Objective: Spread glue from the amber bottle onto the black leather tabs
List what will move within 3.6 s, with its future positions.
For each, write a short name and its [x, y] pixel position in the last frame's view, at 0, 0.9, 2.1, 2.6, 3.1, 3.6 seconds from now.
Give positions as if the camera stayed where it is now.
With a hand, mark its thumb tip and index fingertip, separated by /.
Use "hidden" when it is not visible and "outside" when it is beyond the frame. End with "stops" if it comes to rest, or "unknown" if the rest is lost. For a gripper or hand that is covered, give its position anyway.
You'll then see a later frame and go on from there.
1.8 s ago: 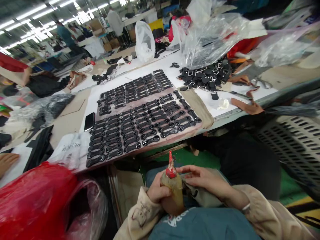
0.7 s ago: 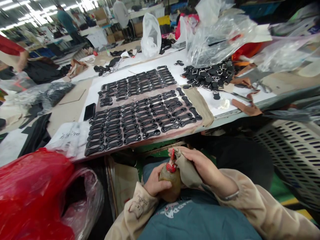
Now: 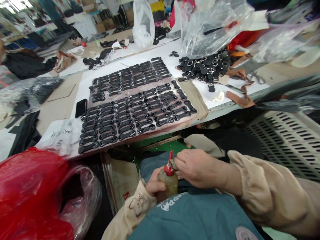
olive-grey cloth rag: [176, 167] [179, 164] [184, 187] [186, 190] [180, 167] [178, 171]
left hand: [166, 189]/[174, 175] [164, 183]/[171, 169] [172, 192]/[177, 178] [174, 194]/[178, 175] [171, 191]/[174, 169] [170, 186]/[175, 172]
right hand: [177, 172]/[180, 170] [180, 158]/[173, 144] [177, 174]/[180, 174] [183, 180]/[184, 180] [179, 167]/[172, 166] [175, 161]/[180, 162]

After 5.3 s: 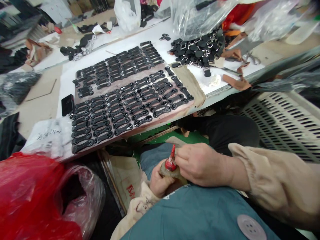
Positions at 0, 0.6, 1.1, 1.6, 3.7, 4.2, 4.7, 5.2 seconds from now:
amber glue bottle with red nozzle: [170, 173] [172, 172] [171, 175] [172, 172] [174, 173] [162, 174] [155, 173] [159, 166]
olive-grey cloth rag: [182, 179] [189, 167] hidden hidden [202, 177] [195, 154] [189, 137] [162, 139]
left hand: [174, 176]/[173, 163] [169, 171]/[175, 160] [174, 174]/[177, 160] [167, 167]/[172, 161] [172, 180]/[178, 162] [158, 169]/[163, 162] [142, 171]/[157, 154] [149, 165]/[156, 148]
right hand: [177, 166]/[182, 167] [175, 152]/[182, 156] [180, 172]/[183, 173] [171, 144]/[178, 145] [185, 154]/[193, 158] unknown

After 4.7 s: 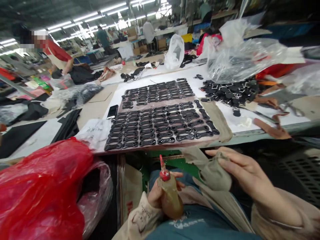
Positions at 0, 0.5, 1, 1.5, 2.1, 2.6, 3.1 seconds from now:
amber glue bottle with red nozzle: [170, 196] [175, 190] [166, 190] [179, 195] [182, 195] [185, 197] [180, 198]
olive-grey cloth rag: [212, 172] [184, 164] [179, 162] [195, 161] [184, 171] [192, 172] [240, 160]
left hand: [160, 189]/[174, 178] [167, 185]/[174, 171] [157, 184]/[168, 171] [174, 192]/[185, 180] [182, 189]/[182, 175] [185, 192]/[186, 182] [175, 190]/[183, 182]
right hand: [214, 160]/[204, 156] [193, 171]/[186, 150] [207, 171]/[200, 167] [197, 158]/[203, 164] [187, 167]/[179, 163] [196, 168]/[199, 176] [251, 141]/[236, 141]

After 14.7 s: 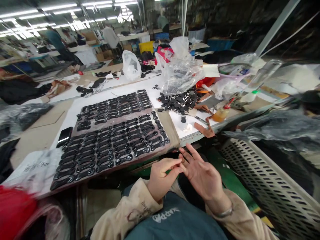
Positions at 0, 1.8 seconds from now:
left hand: [181, 169]/[183, 163] [157, 195]/[157, 199]

